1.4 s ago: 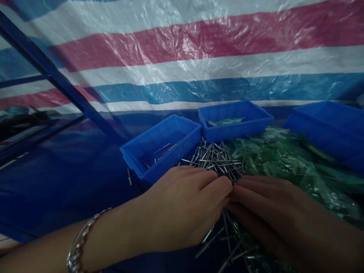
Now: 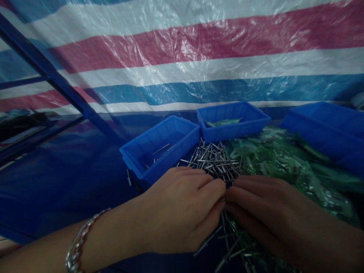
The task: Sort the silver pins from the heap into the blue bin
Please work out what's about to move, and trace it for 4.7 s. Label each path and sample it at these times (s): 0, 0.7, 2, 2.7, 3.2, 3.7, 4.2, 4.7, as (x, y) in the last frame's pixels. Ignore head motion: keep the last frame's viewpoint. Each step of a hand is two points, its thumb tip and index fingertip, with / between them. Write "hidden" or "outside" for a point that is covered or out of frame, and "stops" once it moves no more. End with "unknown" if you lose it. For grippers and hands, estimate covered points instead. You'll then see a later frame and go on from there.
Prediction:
left hand: (220, 203)/(214, 210) (217, 190)/(214, 196) (168, 141)/(170, 135) (213, 182)/(213, 178) (212, 185)/(215, 183) (205, 187)/(211, 189) (207, 185)/(212, 187) (215, 171)/(216, 178)
right hand: (233, 203)/(228, 215) (231, 201)/(224, 212) (234, 204)/(231, 216) (228, 193)/(222, 197) (231, 192)/(226, 201) (230, 193)/(225, 201) (229, 192)/(225, 201) (231, 191)/(224, 188)

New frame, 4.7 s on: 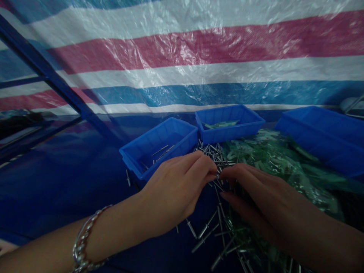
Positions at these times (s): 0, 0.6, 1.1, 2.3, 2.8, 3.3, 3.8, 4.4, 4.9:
silver pin: (218, 175) (223, 179) (224, 173) stops
left hand: (212, 171)/(214, 178) (214, 175)/(216, 181) (209, 170)/(209, 175) (210, 171)/(209, 181) (208, 172)/(216, 184) (204, 170)/(216, 180) (205, 170)/(215, 184) (207, 171)/(215, 185) (205, 170)/(215, 177)
right hand: (227, 190)/(221, 187) (233, 184)/(227, 189) (242, 178)/(236, 181) (246, 175)/(245, 186) unknown

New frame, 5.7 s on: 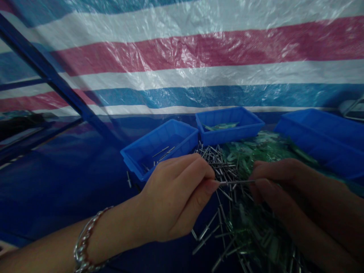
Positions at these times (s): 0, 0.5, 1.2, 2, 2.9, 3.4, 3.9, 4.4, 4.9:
silver pin: (235, 182) (234, 179) (229, 178) (173, 145) hidden hidden (165, 155) stops
left hand: (214, 179)/(213, 191) (212, 180)/(209, 189) (210, 179)/(211, 185) (180, 139)/(176, 141) (173, 143)/(169, 145) (192, 154)/(193, 151) (206, 185)/(211, 184) (207, 193)/(210, 192) (203, 192)/(210, 193)
right hand: (253, 191)/(243, 195) (252, 177)/(252, 188) (247, 176)/(245, 184) (243, 184)/(246, 198) (240, 185)/(237, 196) (239, 186)/(235, 195) (237, 186)/(233, 197) (238, 187)/(235, 200) (239, 187)/(236, 202)

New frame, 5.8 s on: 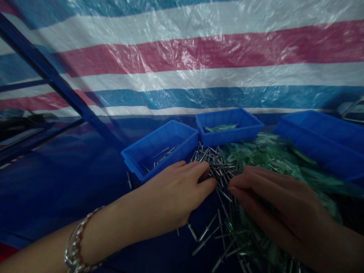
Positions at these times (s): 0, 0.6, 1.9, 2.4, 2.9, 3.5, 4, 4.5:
left hand: (191, 192)/(208, 194) (195, 190)/(210, 192) (204, 197)/(210, 197) (205, 197)/(210, 198) (203, 197)/(210, 199) (202, 197)/(209, 199) (203, 198)/(209, 200) (201, 193)/(210, 197)
right hand: (236, 188)/(230, 201) (225, 191)/(224, 193) (228, 191)/(223, 202) (228, 191)/(223, 202) (227, 193)/(222, 201) (227, 195)/(222, 203) (227, 193)/(222, 202) (224, 196)/(220, 201)

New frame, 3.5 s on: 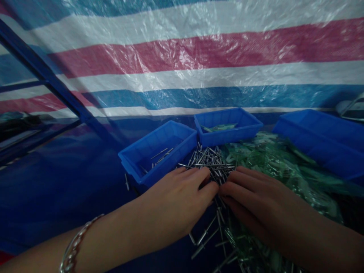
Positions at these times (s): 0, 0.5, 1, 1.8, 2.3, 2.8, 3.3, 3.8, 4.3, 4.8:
silver pin: hidden hidden hidden hidden hidden hidden (220, 190) (220, 175) (222, 174) (225, 175)
left hand: (201, 199)/(208, 200) (202, 199)/(208, 201) (199, 194)/(209, 198) (195, 188)/(205, 188) (202, 192)/(209, 198) (213, 196)/(215, 202) (219, 190)/(218, 189) (210, 176)/(213, 177) (207, 170)/(208, 178) (209, 173)/(208, 181)
right hand: (226, 196)/(221, 204) (226, 194)/(221, 203) (223, 197)/(219, 202) (225, 198)/(222, 203) (222, 197)/(220, 202) (224, 199)/(221, 207) (228, 191)/(223, 203) (238, 182)/(232, 193) (240, 180)/(235, 192) (243, 177)/(237, 185)

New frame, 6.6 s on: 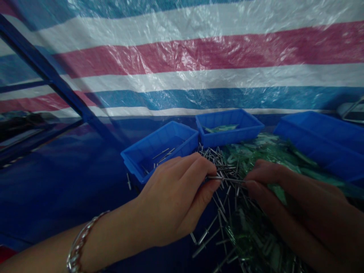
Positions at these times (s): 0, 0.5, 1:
right hand: (253, 186)/(255, 200) (249, 186)/(250, 197) (245, 180)/(241, 184)

